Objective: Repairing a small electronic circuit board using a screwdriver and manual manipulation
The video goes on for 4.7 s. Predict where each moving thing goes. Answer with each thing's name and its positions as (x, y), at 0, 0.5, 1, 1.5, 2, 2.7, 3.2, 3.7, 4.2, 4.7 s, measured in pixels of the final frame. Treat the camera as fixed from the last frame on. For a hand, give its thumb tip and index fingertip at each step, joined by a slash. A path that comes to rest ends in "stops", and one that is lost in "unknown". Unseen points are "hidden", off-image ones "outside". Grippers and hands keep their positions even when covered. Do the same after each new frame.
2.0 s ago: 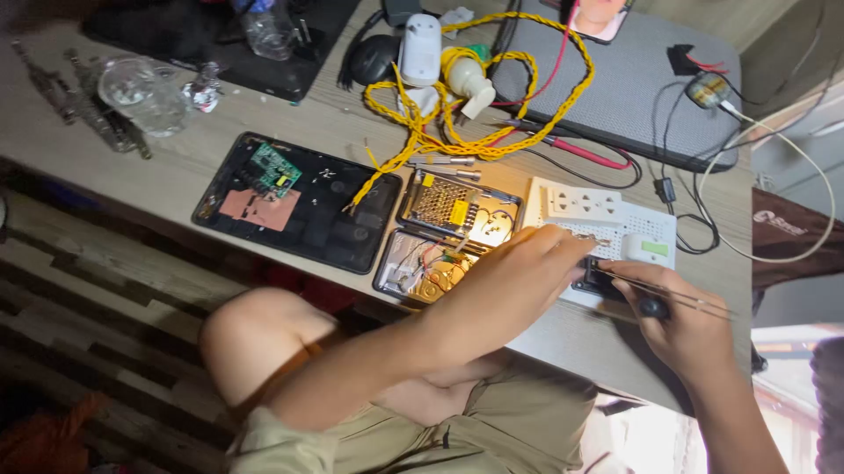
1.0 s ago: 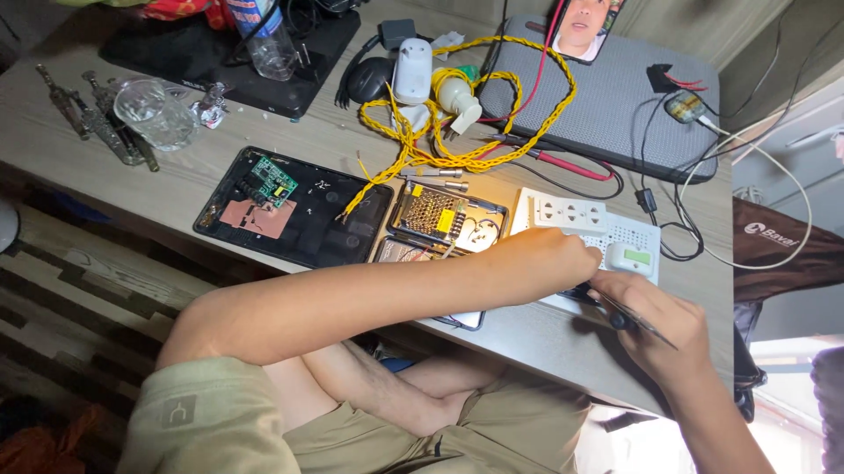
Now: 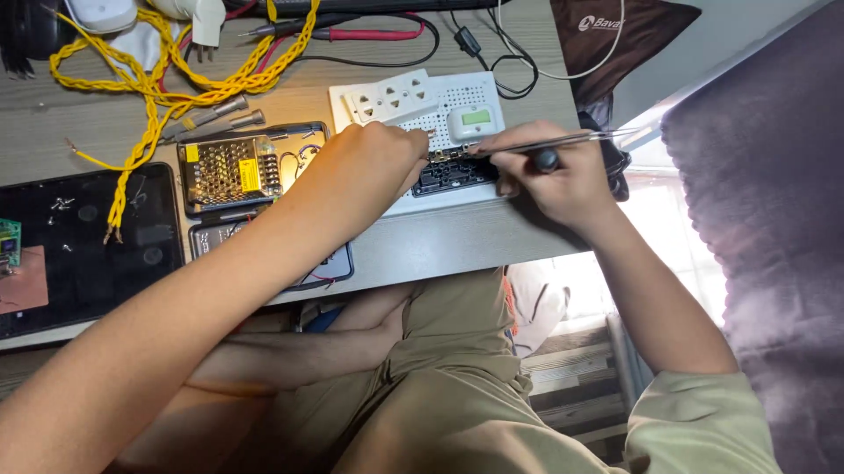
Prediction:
metal tweezers: (554, 142) (500, 215) (503, 183) (484, 187) (464, 247) (554, 110) (490, 78) (470, 83) (476, 75) (460, 87)
black-handled screwdriver: (543, 161) (492, 219) (506, 191) (478, 196) (506, 173) (549, 137) (511, 82) (491, 84) (492, 83) (474, 73)
brass contact strip: (448, 154) (448, 152) (446, 154) (430, 159) (458, 154) stops
left hand: (412, 149)/(404, 161) (403, 155)/(399, 161) (408, 156)/(405, 162) (408, 157)/(409, 160) (411, 156)/(405, 161) (395, 175)/(402, 167) (448, 188)/(431, 152) (445, 196)/(430, 154) stops
right hand: (486, 157)/(483, 144) (466, 185)/(467, 182) (472, 176)/(469, 169) (443, 183)/(437, 178) (445, 190)/(438, 196) (499, 136)/(501, 136) (464, 100)/(471, 97) (447, 104)/(458, 103) (450, 103)/(459, 100) (445, 105)/(454, 66)

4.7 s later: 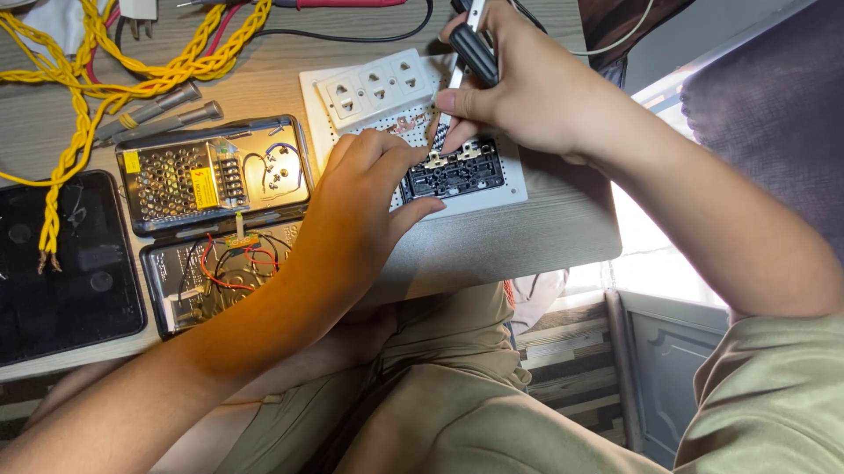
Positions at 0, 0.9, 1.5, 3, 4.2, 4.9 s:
metal tweezers: (458, 72) (456, 75) (444, 71) (531, 257) (508, 274) (532, 283)
black-handled screwdriver: (475, 55) (475, 57) (469, 62) (542, 276) (517, 291) (526, 302)
brass contact strip: (450, 155) (450, 159) (451, 160) (442, 261) (390, 293) (396, 312)
left hand: (440, 207)/(424, 157) (439, 209)/(422, 160) (438, 209)/(421, 161) (402, 259)/(404, 233) (390, 284)/(364, 276) (383, 287)/(377, 300)
right hand: (438, 96)/(450, 46) (434, 97)/(451, 68) (427, 100)/(437, 69) (480, 245)/(467, 237) (430, 271)/(431, 255) (428, 301)/(433, 275)

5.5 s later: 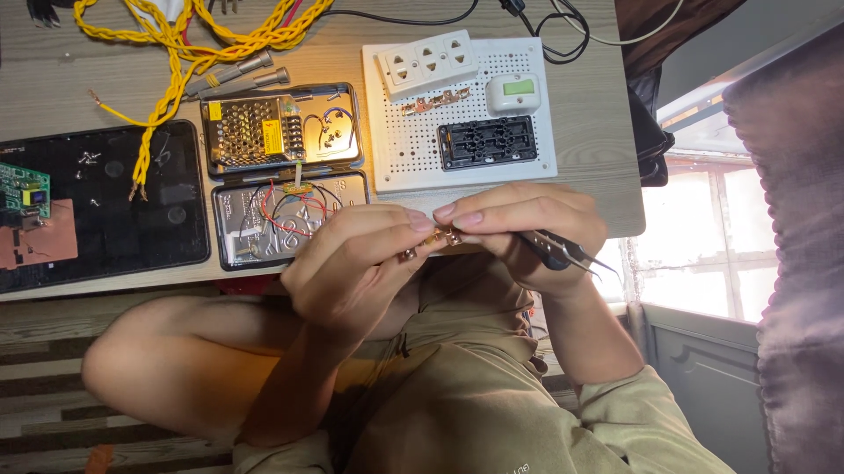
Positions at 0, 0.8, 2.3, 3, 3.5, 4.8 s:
metal tweezers: (567, 250) (587, 173) (538, 125) (511, 149) (533, 134) (563, 218)
black-handled screwdriver: (547, 252) (578, 200) (567, 138) (550, 157) (564, 149) (590, 219)
brass contact strip: (433, 241) (453, 202) (488, 125) (487, 127) (491, 124) (528, 122)
left hand: (438, 232)/(420, 225) (415, 224)/(405, 212) (463, 179)/(460, 115) (469, 136)/(466, 134) (449, 164)/(490, 126) (515, 155)/(527, 114)
right hand: (479, 238)/(461, 226) (494, 192)/(499, 178) (523, 128)/(517, 111) (549, 148)/(510, 117) (533, 140)/(517, 112) (561, 190)/(554, 153)

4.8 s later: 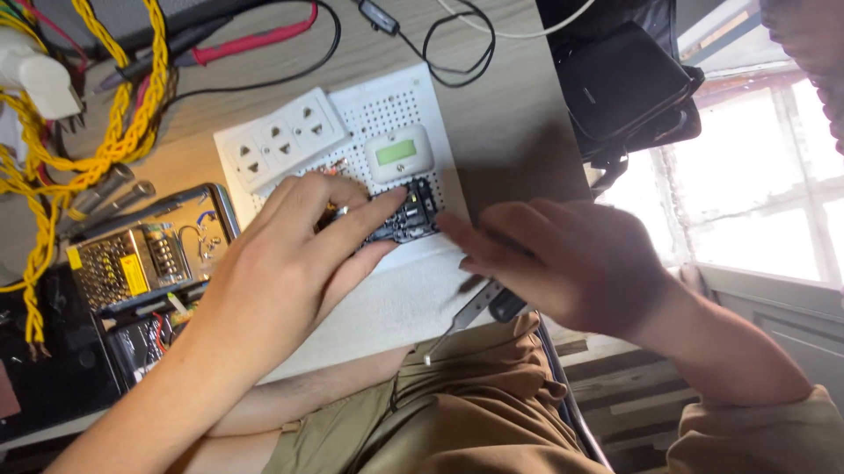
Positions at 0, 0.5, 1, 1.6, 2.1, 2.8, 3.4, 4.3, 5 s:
metal tweezers: (475, 305) (461, 291) (462, 293) (460, 297) (461, 294) (462, 291) (461, 291) (461, 292) (442, 294)
black-handled screwdriver: (509, 303) (494, 290) (494, 293) (495, 294) (497, 291) (498, 289) (497, 289) (496, 289) (477, 292)
brass contact strip: (396, 201) (397, 196) (390, 204) (377, 197) (392, 204) stops
left hand: (387, 248)/(392, 191) (392, 247)/(401, 186) (395, 244)/(403, 193) (355, 228)/(364, 195) (380, 229)/(387, 202) (378, 234)/(392, 203) (377, 234)/(390, 203) (381, 232)/(392, 204) (371, 224)/(378, 202)
right hand: (474, 263)/(449, 224) (475, 227)/(427, 214) (479, 235)/(431, 217) (488, 237)/(432, 220) (488, 232)/(434, 219) (495, 219)/(431, 217) (510, 222)/(430, 217) (514, 224)/(429, 217) (479, 226)/(429, 225)

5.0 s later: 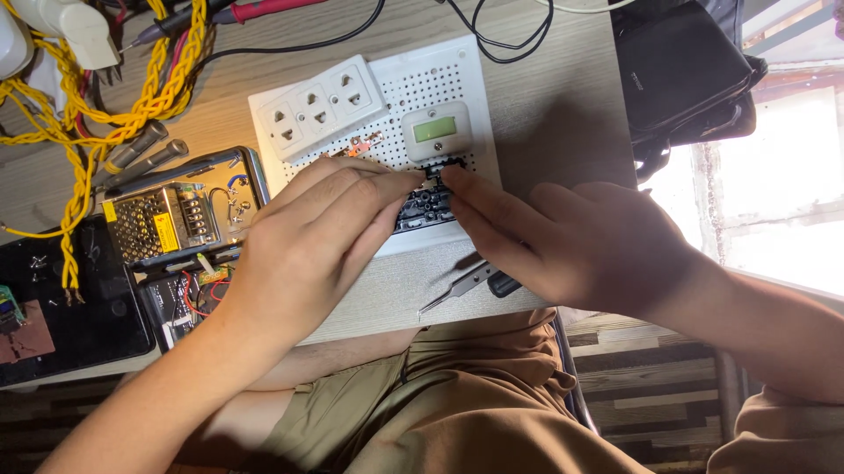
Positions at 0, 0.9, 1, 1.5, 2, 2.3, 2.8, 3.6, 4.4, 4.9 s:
metal tweezers: (468, 280) (458, 276) (457, 277) (452, 281) (465, 278) (465, 282) (462, 288) (448, 299) (469, 269) (456, 278)
black-handled screwdriver: (505, 282) (493, 279) (491, 279) (488, 280) (497, 276) (497, 278) (482, 284) (464, 293) (498, 278) (481, 282)
brass contact strip: (425, 180) (419, 185) (418, 184) (395, 191) (402, 179) (393, 181) (381, 181) (375, 186) (381, 192) (373, 194)
left hand: (405, 203)/(413, 181) (405, 220)/(397, 205) (404, 223)/(400, 205) (401, 242)/(388, 193) (409, 267)/(404, 244) (395, 258)/(396, 237) (396, 257)/(395, 233) (394, 251)/(391, 243) (386, 238)/(407, 188) (383, 248)/(384, 204)
right hand: (514, 213)/(462, 208) (514, 219)/(442, 199) (508, 222)/(441, 196) (485, 224)/(432, 199) (484, 254)/(441, 223) (476, 231)/(442, 184) (450, 230)/(448, 227) (453, 228)/(445, 238) (483, 229)/(475, 219) (444, 234)/(456, 229)

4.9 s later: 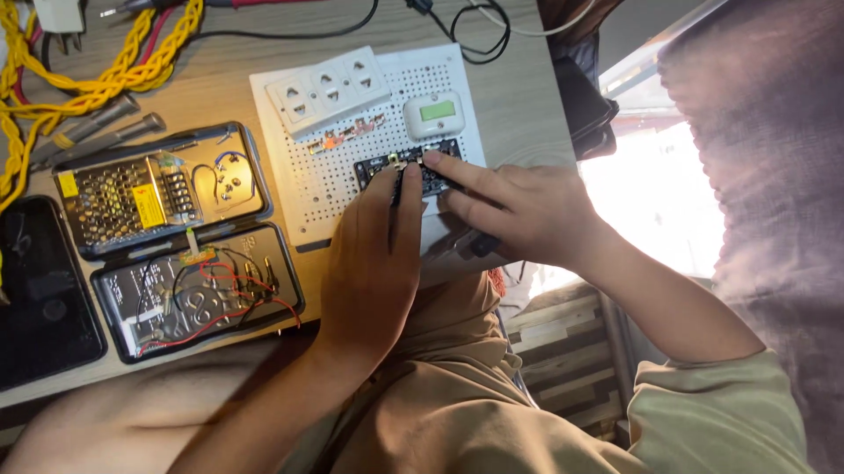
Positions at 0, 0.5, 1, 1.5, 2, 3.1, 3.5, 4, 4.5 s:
metal tweezers: (462, 242) (455, 245) (454, 250) (461, 252) (472, 228) (552, 137) (542, 140) (480, 142) (469, 162)
black-handled screwdriver: (484, 244) (480, 245) (484, 246) (484, 250) (497, 235) (562, 183) (557, 177) (511, 175) (499, 186)
brass contact strip: (347, 133) (347, 133) (347, 133) (347, 133) (350, 125) (436, 186) (439, 192) (420, 175) (417, 181)
left hand: (409, 211)/(412, 171) (413, 218)/(412, 185) (405, 215)/(409, 183) (409, 219)/(415, 187) (324, 145)/(299, 145) (391, 227)/(404, 226) (403, 209)/(389, 199) (385, 213)/(373, 181) (389, 207)/(382, 180)
right hand: (450, 205)/(460, 200) (452, 207)/(454, 201) (464, 202)/(460, 202) (475, 206)/(455, 207) (455, 221)/(458, 189) (484, 189)/(484, 138) (479, 183)/(481, 171) (456, 167)/(462, 162) (451, 175)/(455, 167)

